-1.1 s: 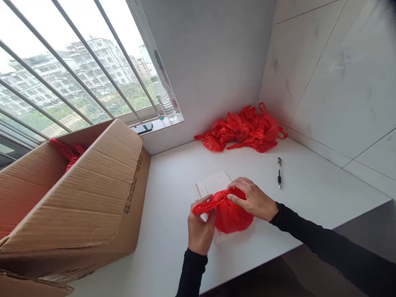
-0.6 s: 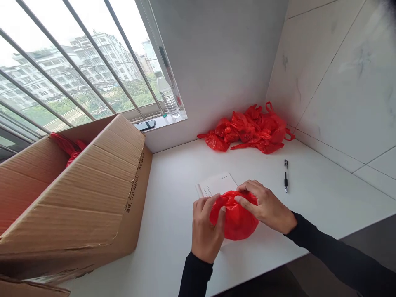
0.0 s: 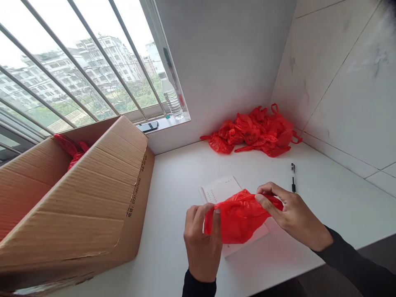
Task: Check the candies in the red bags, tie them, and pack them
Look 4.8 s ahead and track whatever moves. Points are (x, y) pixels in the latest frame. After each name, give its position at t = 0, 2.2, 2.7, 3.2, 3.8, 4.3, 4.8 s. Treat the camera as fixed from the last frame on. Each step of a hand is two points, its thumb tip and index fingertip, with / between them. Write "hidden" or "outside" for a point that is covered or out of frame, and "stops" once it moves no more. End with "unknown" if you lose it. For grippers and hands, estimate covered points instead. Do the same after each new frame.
red plastic bag of candies: (238, 218) (221, 233) (222, 241) (230, 236) (236, 234) (250, 245) (248, 244)
left hand: (217, 212)/(218, 210) (201, 250)/(182, 226) (204, 250)/(189, 227) (207, 253)/(197, 228) (175, 240)/(179, 220) (219, 204)/(220, 213) (233, 206)/(236, 223)
right hand: (258, 196)/(259, 200) (244, 224)/(240, 231) unknown

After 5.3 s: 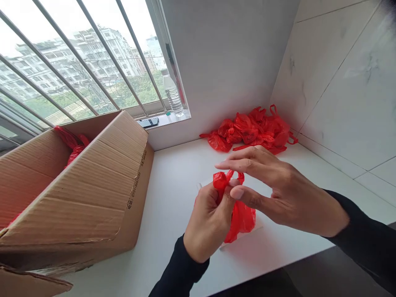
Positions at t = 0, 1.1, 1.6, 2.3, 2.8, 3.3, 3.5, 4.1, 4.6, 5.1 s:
red plastic bag of candies: (239, 216) (236, 215) (222, 207) (176, 178) (162, 149) (162, 154) stops
red plastic bag of candies: (218, 141) (218, 141) (218, 141) (218, 141) (218, 141) (214, 144) (214, 167) (228, 211) (233, 217) (226, 211)
left hand: (241, 187)/(233, 213) (218, 203)/(229, 184) (185, 213)/(193, 208) (173, 164)/(170, 166) (170, 155)/(159, 145) (199, 165)/(200, 162) (211, 173)/(207, 169) (219, 208)/(218, 201) (218, 205)/(218, 198) (208, 200)/(202, 194)
right hand: (230, 193)/(217, 173) (228, 188)/(224, 194) (251, 188)/(253, 193) (236, 202)/(230, 199) (223, 151)/(220, 150) (221, 151)/(220, 152) (222, 183)/(216, 182) (232, 199)/(228, 199) (241, 199)/(241, 194) (259, 187)/(263, 186)

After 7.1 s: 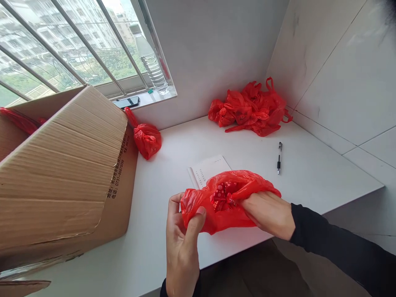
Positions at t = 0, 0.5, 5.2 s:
red plastic bag of candies: (228, 200) (223, 200) (218, 182)
left hand: (202, 206)/(194, 203) (191, 208)/(183, 197) (193, 178)/(191, 172)
right hand: (248, 209)/(243, 214) (265, 199)/(257, 187) (237, 198)/(228, 198)

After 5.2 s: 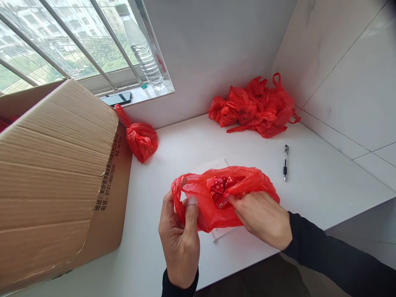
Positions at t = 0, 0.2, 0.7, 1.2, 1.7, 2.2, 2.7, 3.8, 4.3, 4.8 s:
red plastic bag of candies: (223, 196) (221, 197) (223, 205) (235, 215) hidden hidden hidden (210, 245) (220, 231) (219, 217)
left hand: (194, 197)/(192, 189) (190, 202)/(187, 192) (190, 199)/(165, 177) (177, 194)/(184, 209) (230, 219)/(225, 188) (202, 191)/(222, 215) (167, 179)/(189, 198) (219, 195)/(215, 196) (198, 199)/(219, 189) (192, 218)/(194, 192)
right hand: (243, 211)/(232, 211) (239, 207)/(223, 197) (235, 174)/(242, 139) (252, 160)/(247, 155) (243, 204)/(234, 194) (260, 183)/(247, 177) (265, 163)/(256, 164) (224, 202)/(217, 195) (211, 189)/(200, 186) (233, 167)/(234, 172)

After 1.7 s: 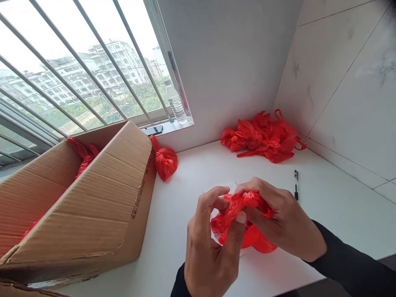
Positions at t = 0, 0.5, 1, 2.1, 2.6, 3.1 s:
red plastic bag of candies: (244, 223) (247, 223) (234, 213) (221, 219) (228, 223) (228, 218)
left hand: (234, 212)/(229, 191) (217, 195)/(230, 212) (197, 185)/(209, 197) (228, 200)/(225, 201) (213, 207)/(229, 198) (208, 224)/(210, 201)
right hand: (242, 204)/(236, 197) (252, 191)/(246, 188) (255, 178)/(251, 180) (231, 206)/(227, 201) (223, 199)/(215, 197) (241, 184)/(243, 188)

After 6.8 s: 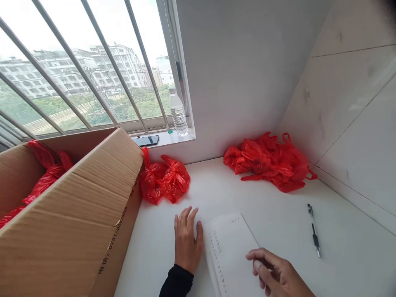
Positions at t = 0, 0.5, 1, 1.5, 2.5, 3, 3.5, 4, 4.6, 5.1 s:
red plastic bag of candies: (236, 159) (236, 159) (234, 157) (233, 150) (245, 260) (256, 285) (256, 292) outside outside outside
left hand: (197, 223)/(198, 210) (199, 236)/(203, 225) (198, 234)/(201, 224) (196, 233)/(200, 224) outside/(239, 288) outside/(244, 281) outside/(236, 282) outside/(217, 291) (248, 296)/(224, 295) outside/(223, 288)
right hand: (257, 249)/(248, 250) (236, 171)/(237, 166) (236, 152)/(240, 147) (239, 136)/(242, 134) (273, 274)/(257, 252) outside/(274, 278) outside/(281, 281) (304, 286)/(310, 296) outside outside

